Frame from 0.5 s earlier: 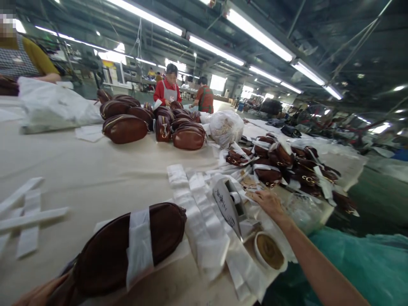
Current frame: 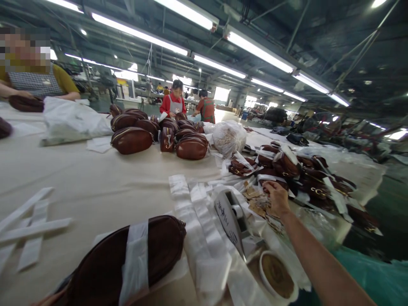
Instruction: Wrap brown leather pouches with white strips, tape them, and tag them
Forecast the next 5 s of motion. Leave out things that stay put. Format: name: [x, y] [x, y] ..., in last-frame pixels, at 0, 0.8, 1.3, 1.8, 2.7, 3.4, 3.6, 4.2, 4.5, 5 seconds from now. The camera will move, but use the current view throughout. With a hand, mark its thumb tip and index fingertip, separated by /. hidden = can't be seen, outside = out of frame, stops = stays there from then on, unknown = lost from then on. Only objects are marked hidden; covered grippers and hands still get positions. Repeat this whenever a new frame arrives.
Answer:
brown leather pouch: [124, 265] [124, 265] [124, 265] [124, 265] [124, 265] [112, 270] [131, 263] [131, 269] [134, 265] [129, 269]
paper hang tag with string: [266, 196] [177, 266] [135, 294] outside outside outside outside outside [90, 292] [102, 282]
right hand: [264, 179]/[263, 184] [179, 250]/[178, 253] [150, 259]/[128, 284] outside/[113, 295] outside outside [46, 304]/[64, 303] [58, 268]/[75, 268] [64, 262]/[80, 262] [71, 265]/[83, 268]

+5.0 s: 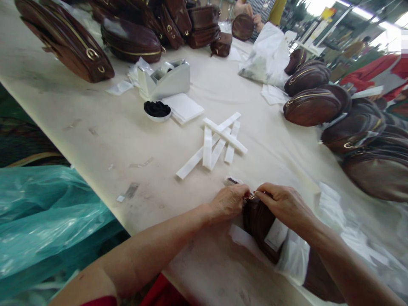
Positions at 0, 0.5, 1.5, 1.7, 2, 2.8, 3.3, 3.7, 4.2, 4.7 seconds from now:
paper hang tag with string: [276, 234] [276, 229] [279, 225] [278, 225] [278, 226] [252, 195] [254, 194] [277, 215] [255, 206] [252, 186]
left hand: [242, 198]/[248, 199] [239, 197]/[244, 198] [240, 198]/[245, 197] [243, 205]/[245, 204] [242, 202]/[247, 206] [233, 189]/[238, 188] [237, 192]/[241, 191] [247, 189]/[241, 185] [242, 186]/[245, 178] [244, 190]/[242, 169]
right hand: [257, 193]/[256, 199] [253, 192]/[253, 198] [255, 190]/[254, 196] [253, 192]/[252, 197] [253, 192]/[252, 197] [247, 193]/[243, 199] [250, 191]/[247, 196] [253, 197]/[250, 196] [265, 192]/[254, 188] [252, 190]/[245, 188]

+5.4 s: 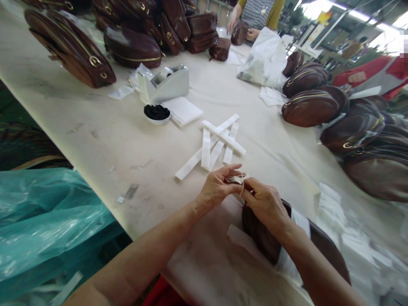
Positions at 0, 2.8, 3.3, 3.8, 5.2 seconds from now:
brown leather pouch: [379, 176] [379, 176] [379, 176] [381, 175] [301, 271]
left hand: [246, 189]/[243, 167] [221, 123]/[216, 126] [262, 149]/[261, 144] [286, 177]/[285, 169] [371, 305]/[357, 277]

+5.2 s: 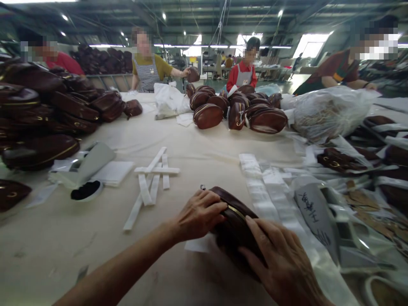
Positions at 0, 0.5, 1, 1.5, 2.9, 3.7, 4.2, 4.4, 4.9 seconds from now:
brown leather pouch: [239, 225] [242, 227] [245, 227] [249, 236] [218, 207] [230, 209] [235, 207] stops
white wrapping strip: hidden hidden hidden hidden [259, 188] [237, 178] [224, 171] [224, 171] [229, 179]
left hand: [224, 218]/[226, 208] [233, 226]/[232, 224] [225, 217]/[224, 215] [226, 216]/[225, 206] [214, 184]/[209, 187] [230, 188]/[221, 192] stops
right hand: [249, 246]/[246, 222] [245, 229]/[241, 223] [244, 222]/[247, 209] [232, 220]/[241, 211] [250, 223]/[258, 210] unknown

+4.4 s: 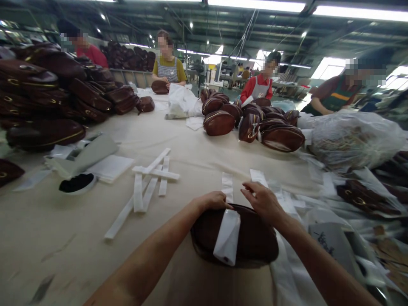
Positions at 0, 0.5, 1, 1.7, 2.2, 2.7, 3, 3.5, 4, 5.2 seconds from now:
white wrapping strip: [228, 187] [233, 196] [232, 201] [232, 214] [234, 221] [236, 220] [235, 225] [234, 220] [236, 224] [238, 220]
left hand: [232, 211]/[226, 210] [233, 211]/[225, 209] [230, 209]/[224, 209] [234, 206]/[230, 205] [228, 208]/[226, 206] [221, 212]/[230, 209] [234, 221]/[237, 213] [236, 232]/[238, 231] [232, 241]/[239, 237] [223, 255]/[245, 251]
right hand: [244, 192]/[242, 188] [228, 188]/[229, 188] [230, 204]/[228, 194] [230, 233]/[224, 192] [233, 234]/[235, 192] [234, 232]/[233, 199] [235, 230]/[233, 216] [240, 240]/[232, 237] [244, 249]/[235, 242] [238, 275]/[233, 248]

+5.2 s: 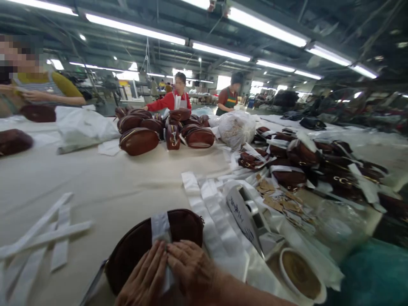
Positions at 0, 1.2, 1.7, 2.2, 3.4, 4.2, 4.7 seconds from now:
brown leather pouch: [155, 248] [160, 242] [159, 247] [166, 241] [162, 236] [159, 230] [159, 233]
white wrapping strip: hidden [240, 257] [191, 257] [191, 254] [184, 253] [113, 282] [113, 282]
left hand: [155, 278]/[169, 256] [157, 275]/[172, 255] [160, 273]/[169, 248] [170, 270]/[178, 248] [164, 266]/[169, 246] [155, 259]/[168, 243] [155, 258]/[166, 243]
right hand: [172, 285]/[162, 262] [269, 236]/[265, 239] [196, 250]/[194, 252] [206, 258]/[208, 248] [204, 237]/[200, 240] [184, 242]/[178, 243] [181, 286]/[163, 277]

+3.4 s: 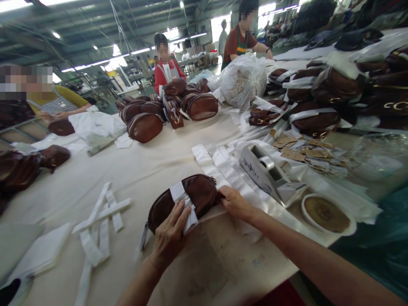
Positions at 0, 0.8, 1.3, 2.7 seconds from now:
white wrapping strip: [207, 212] [156, 236] stops
left hand: [190, 223]/[190, 208] [182, 219]/[189, 207] [182, 218]/[187, 207] [180, 221]/[184, 211]
right hand: [221, 198]/[218, 201] [203, 204]/[199, 205] [206, 235]/[190, 229] [190, 209]/[182, 211]

